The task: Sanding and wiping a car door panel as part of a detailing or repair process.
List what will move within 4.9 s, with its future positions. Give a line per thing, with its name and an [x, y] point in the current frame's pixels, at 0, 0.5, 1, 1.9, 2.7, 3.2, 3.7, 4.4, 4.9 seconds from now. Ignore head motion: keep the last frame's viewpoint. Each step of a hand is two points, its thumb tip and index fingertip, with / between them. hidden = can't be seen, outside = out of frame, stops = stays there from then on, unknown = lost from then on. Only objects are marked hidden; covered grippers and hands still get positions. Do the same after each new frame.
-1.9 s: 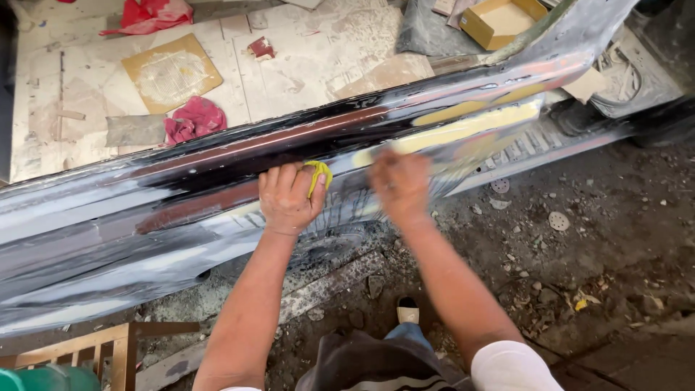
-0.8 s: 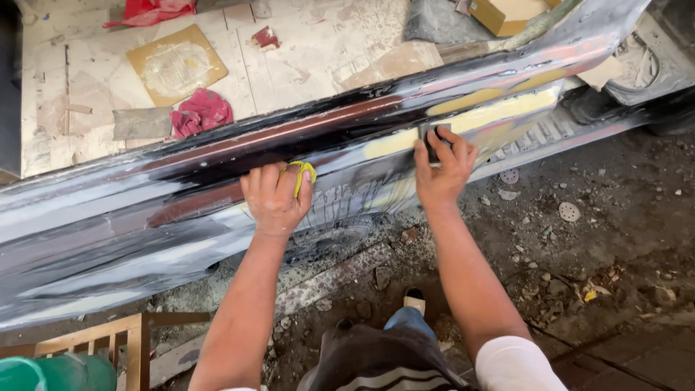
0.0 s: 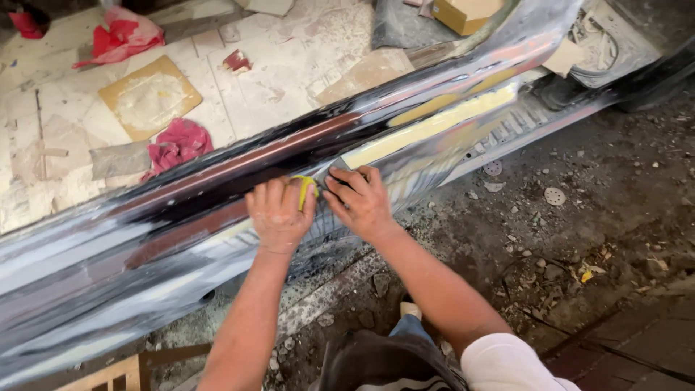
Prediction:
yellow cloth: [305, 188] [381, 150] [414, 142] [374, 160] [345, 174] [340, 177] [341, 177] [343, 177] [357, 212]
gray sanding block: [336, 174] [413, 136] [450, 120] [397, 145] [455, 121] [480, 109] [485, 112] [406, 138] [372, 184]
left hand: [312, 186]/[299, 183] [386, 150]/[376, 142] [421, 142]/[413, 134] [379, 156]/[371, 151] [346, 171]/[337, 165] [345, 173]/[335, 167] [347, 173]/[336, 166] [349, 170]/[338, 165] [363, 200]/[350, 177]
right hand: [330, 189]/[333, 177] [403, 153]/[409, 143] [443, 135]/[449, 127] [393, 163]/[397, 151] [443, 125]/[450, 115] [462, 117]/[468, 109] [475, 114]/[481, 109] [400, 146]/[402, 143] [389, 182]/[381, 174]

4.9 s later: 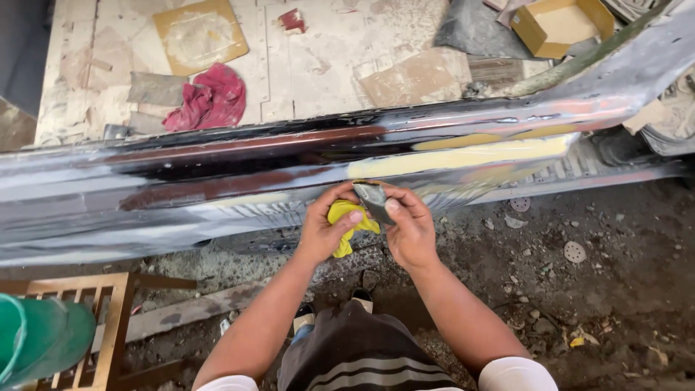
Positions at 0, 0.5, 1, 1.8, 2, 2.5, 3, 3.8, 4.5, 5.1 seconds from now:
yellow cloth: [350, 223] [353, 238] [350, 255] [341, 249] [339, 244] [407, 193] [384, 175] stops
gray sanding block: [372, 201] [360, 203] [349, 216] [325, 214] [313, 212] [285, 194] [286, 191] [281, 190] [289, 192] [301, 188]
left hand: [359, 214]/[355, 185] [350, 212]/[357, 208] [356, 234]/[348, 196] [336, 233]/[318, 194] [327, 227]/[306, 193] [305, 211]/[270, 177] [296, 214]/[291, 186] [302, 204]/[299, 190] [310, 208]/[308, 189] [319, 200]/[311, 185]
right hand: [391, 204]/[385, 193] [378, 191]/[365, 187] [360, 208]/[359, 199] [335, 255]/[340, 215] [337, 249]/[335, 225] [407, 202]/[414, 183] [387, 187]/[395, 166] stops

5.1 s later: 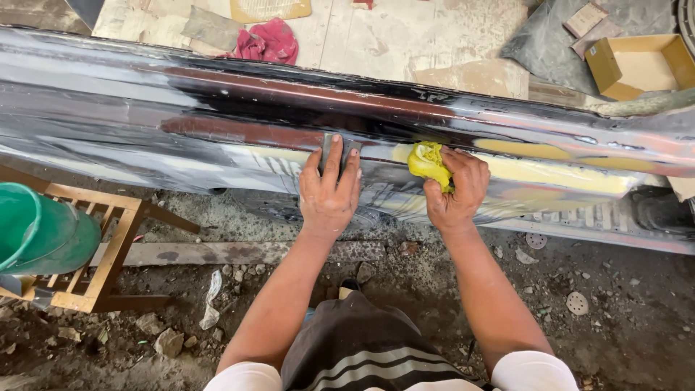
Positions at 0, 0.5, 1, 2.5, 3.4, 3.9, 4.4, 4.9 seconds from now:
yellow cloth: [429, 163] [438, 162] [431, 163] [419, 163] [409, 161] [448, 163] stops
gray sanding block: [341, 152] [335, 150] [358, 157] [306, 146] [193, 137] [260, 145] [286, 148] [271, 146]
left hand: [354, 170]/[352, 152] [347, 171]/[354, 150] [369, 177]/[371, 156] [323, 168]/[317, 142] [227, 147]/[220, 128] [283, 159]/[276, 141] [301, 159]/[298, 142] [290, 164]/[289, 154]
right hand: [428, 175]/[444, 155] [441, 171]/[454, 152] [443, 170]/[441, 151] [412, 166]/[431, 153] [403, 162]/[418, 153] [451, 162]/[461, 156] stops

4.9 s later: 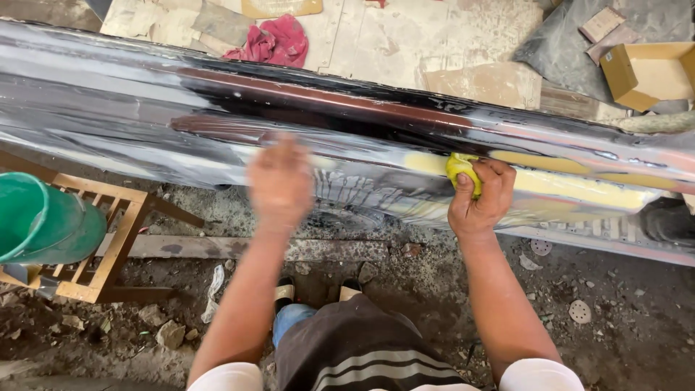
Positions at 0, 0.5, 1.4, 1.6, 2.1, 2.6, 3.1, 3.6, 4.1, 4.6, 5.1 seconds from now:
yellow cloth: [463, 171] [454, 167] [388, 162] [371, 157] [154, 132] [420, 169] [653, 208] [477, 178] stops
gray sanding block: [281, 147] [260, 139] [322, 153] [173, 134] [137, 138] [287, 146] [513, 183] [424, 168] [413, 174] [410, 172] [392, 165]
left hand: [299, 166]/[299, 155] [276, 157]/[272, 140] [332, 176]/[334, 156] [195, 148]/[187, 130] [158, 148]/[150, 134] [305, 162]/[300, 145] [506, 210]/[519, 190] [437, 188]/[436, 174] [418, 193]/[419, 175] [410, 188]/[423, 170] [397, 179]/[408, 162]
right hand: [463, 169]/[476, 162] [450, 168]/[463, 162] [375, 156]/[396, 148] [360, 155]/[377, 147] [168, 141]/[160, 125] [423, 175]/[430, 156] [644, 195]/[655, 195] [470, 172]/[485, 167] stops

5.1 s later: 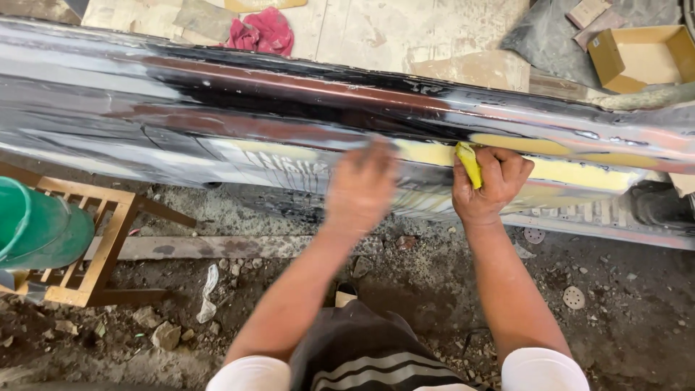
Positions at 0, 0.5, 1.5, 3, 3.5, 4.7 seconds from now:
yellow cloth: [468, 163] [468, 161] [447, 161] [443, 161] [427, 160] [458, 170]
gray sanding block: [377, 151] [338, 141] [298, 148] [243, 140] [240, 137] [286, 141]
left hand: [382, 166]/[393, 148] [361, 157]/[350, 138] [304, 149]/[295, 126] [269, 153]/[273, 150] [256, 153]/[255, 140] [305, 143]/[296, 128]
right hand: [457, 152]/[474, 150] [456, 151]/[473, 150] [435, 151]/[450, 149] [429, 151]/[446, 148] [414, 151]/[433, 147] [446, 161]/[462, 156]

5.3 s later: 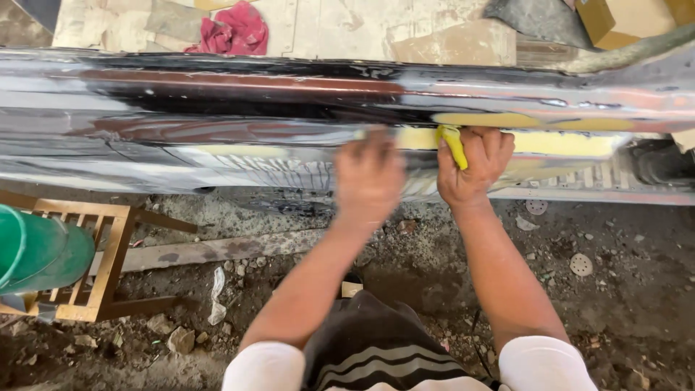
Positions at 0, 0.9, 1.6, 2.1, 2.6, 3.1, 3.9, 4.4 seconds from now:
yellow cloth: [453, 144] [537, 144] [530, 143] [575, 146] [408, 137] [75, 144] [582, 156] [576, 150]
gray sanding block: [375, 140] [349, 142] [462, 147] [229, 145] [162, 155] [64, 181] [337, 140] [305, 143]
left hand: [393, 155]/[392, 140] [366, 160]/[360, 144] [466, 171]/[476, 148] [248, 159]/[240, 143] [179, 169]/[169, 151] [86, 188]/[72, 170] [357, 151]/[348, 142] [326, 159]/[320, 145]
right hand: [443, 137]/[457, 130] [529, 137]/[544, 130] [520, 134]/[536, 128] [559, 131]/[583, 124] [401, 126]/[413, 134] [90, 151]/[80, 140] [573, 138]/[584, 148] [569, 134]/[582, 142]

